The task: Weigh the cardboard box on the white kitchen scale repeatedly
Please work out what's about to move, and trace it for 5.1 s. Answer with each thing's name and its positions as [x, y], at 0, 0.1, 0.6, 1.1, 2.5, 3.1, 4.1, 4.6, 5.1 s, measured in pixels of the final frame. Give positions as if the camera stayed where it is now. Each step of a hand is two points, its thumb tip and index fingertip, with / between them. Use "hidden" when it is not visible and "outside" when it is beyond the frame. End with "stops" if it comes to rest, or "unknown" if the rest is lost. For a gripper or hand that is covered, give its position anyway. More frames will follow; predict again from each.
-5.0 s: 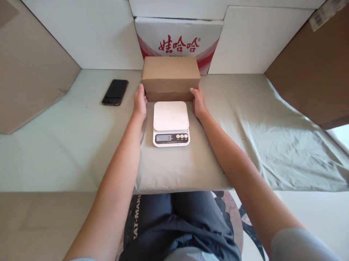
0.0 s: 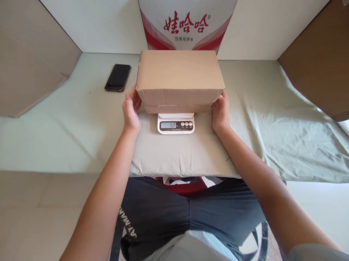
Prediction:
small brown cardboard box: [180, 81] [180, 81] [179, 81] [180, 81] [177, 63] [177, 64] [177, 63] [177, 62] [176, 45]
left hand: [123, 92]/[142, 88] [126, 94]/[144, 89] [132, 98]/[143, 87] [136, 104]/[146, 90] [136, 68]/[144, 67] [130, 68]/[143, 66] [142, 66]/[150, 66] [142, 65]/[153, 67] [131, 59]/[147, 54]
right hand: [215, 95]/[210, 88] [216, 94]/[210, 88] [223, 94]/[207, 87] [225, 91]/[203, 87] [210, 67]/[196, 66] [212, 69]/[205, 65] unknown

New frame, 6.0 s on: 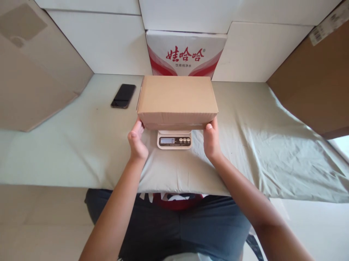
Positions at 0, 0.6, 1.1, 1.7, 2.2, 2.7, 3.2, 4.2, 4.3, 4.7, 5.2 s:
left hand: [130, 132]/[147, 114] [128, 130]/[138, 112] [112, 127]/[131, 108] [118, 118]/[135, 105] [115, 118]/[136, 105] [123, 116]/[142, 107] [127, 115]/[144, 112] [131, 114]/[142, 121] [131, 114]/[142, 120] stops
right hand: [208, 123]/[203, 107] [211, 121]/[208, 106] [229, 113]/[224, 104] [219, 113]/[215, 106] [218, 112]/[213, 106] [219, 111]/[213, 105] [218, 111]/[213, 107] [219, 111]/[212, 104] [218, 111]/[212, 102] [217, 113]/[208, 102] [216, 113]/[203, 102]

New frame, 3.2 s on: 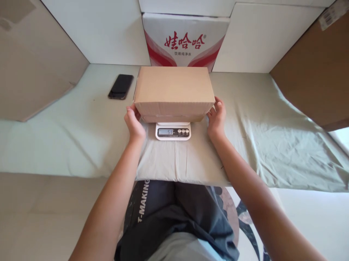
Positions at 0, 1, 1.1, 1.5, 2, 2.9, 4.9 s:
small brown cardboard box: [174, 94] [174, 94] [174, 94] [174, 94] [174, 94] [175, 92] [177, 76]
left hand: [125, 105]/[142, 103] [128, 104]/[140, 112] [128, 104]/[140, 111] [126, 105]/[141, 106] [127, 104]/[139, 108] [131, 103]/[145, 108] [147, 83]/[148, 78]
right hand: [218, 102]/[213, 98] [219, 101]/[212, 94] [218, 102]/[212, 92] [217, 102]/[208, 92] [215, 103]/[202, 92] [217, 103]/[200, 91] [207, 83]/[196, 78]

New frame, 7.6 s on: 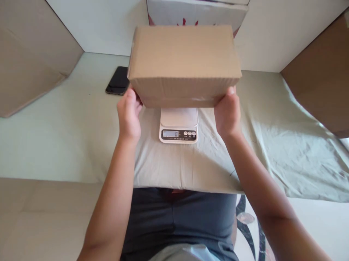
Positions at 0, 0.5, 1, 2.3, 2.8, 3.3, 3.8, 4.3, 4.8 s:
small brown cardboard box: [184, 67] [186, 88] [186, 91] stops
left hand: [132, 89]/[145, 86] [141, 110]/[149, 104] [136, 109]/[147, 98] [121, 102]/[129, 88] [118, 105]/[122, 89] [118, 104]/[126, 87] [115, 104]/[127, 87] [120, 105]/[129, 88] [128, 105]/[135, 90]
right hand: [229, 85]/[211, 78] [228, 109]/[212, 96] [228, 110]/[213, 94] [240, 105]/[231, 95] [237, 103]/[229, 95] [237, 103]/[227, 95] stops

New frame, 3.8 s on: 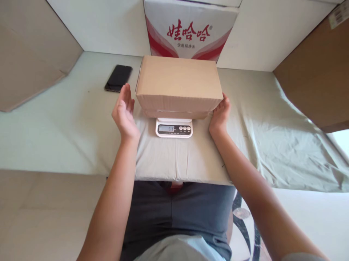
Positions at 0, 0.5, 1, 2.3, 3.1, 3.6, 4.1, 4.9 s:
left hand: [113, 99]/[125, 84] [117, 101]/[126, 85] [125, 100]/[132, 87] [122, 99]/[141, 91] [122, 99]/[141, 91] [124, 99]/[142, 92] [123, 100]/[141, 90] [127, 99]/[143, 94]

